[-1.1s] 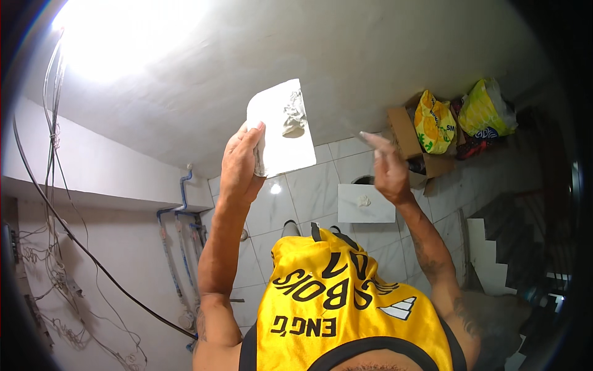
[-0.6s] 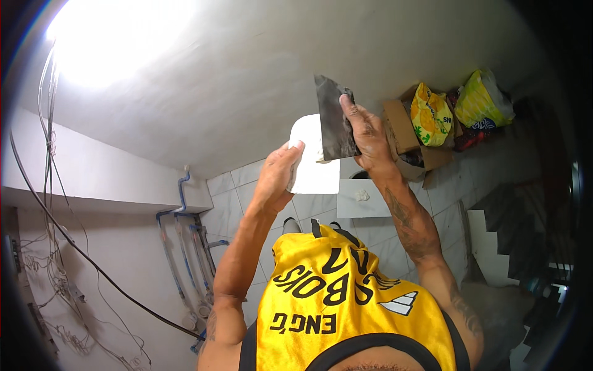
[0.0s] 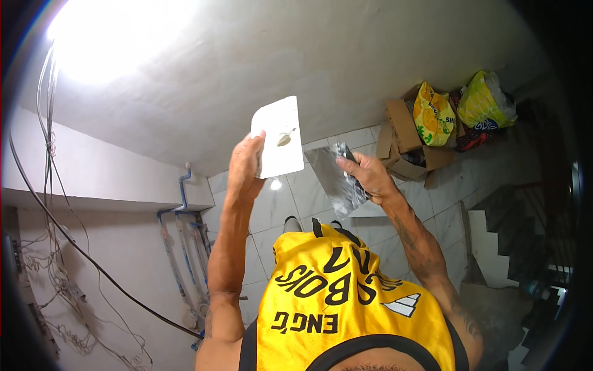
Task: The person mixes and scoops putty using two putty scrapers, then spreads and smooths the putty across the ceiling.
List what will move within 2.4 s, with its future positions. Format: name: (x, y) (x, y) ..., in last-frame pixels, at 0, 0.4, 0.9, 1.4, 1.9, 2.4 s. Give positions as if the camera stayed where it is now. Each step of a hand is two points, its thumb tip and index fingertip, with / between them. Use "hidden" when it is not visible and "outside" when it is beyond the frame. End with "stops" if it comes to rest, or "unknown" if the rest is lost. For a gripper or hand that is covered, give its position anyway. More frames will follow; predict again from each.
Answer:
white putty-covered scraper: (277, 137) (281, 141) (297, 153) (277, 152) (267, 148) (257, 143)
dark metal putty scraper: (336, 179) (344, 154) (331, 131) (353, 147) (346, 160) (342, 158)
left hand: (261, 132)/(274, 129) (263, 136)/(275, 130) (277, 149)/(285, 139) (259, 148)/(270, 140) (250, 143)/(263, 136) (238, 138)/(253, 130)
right hand: (340, 159)/(340, 166) (351, 134)/(336, 141) (338, 118)/(328, 125) (367, 144)/(352, 137) (360, 159)/(348, 150) (355, 159)/(344, 146)

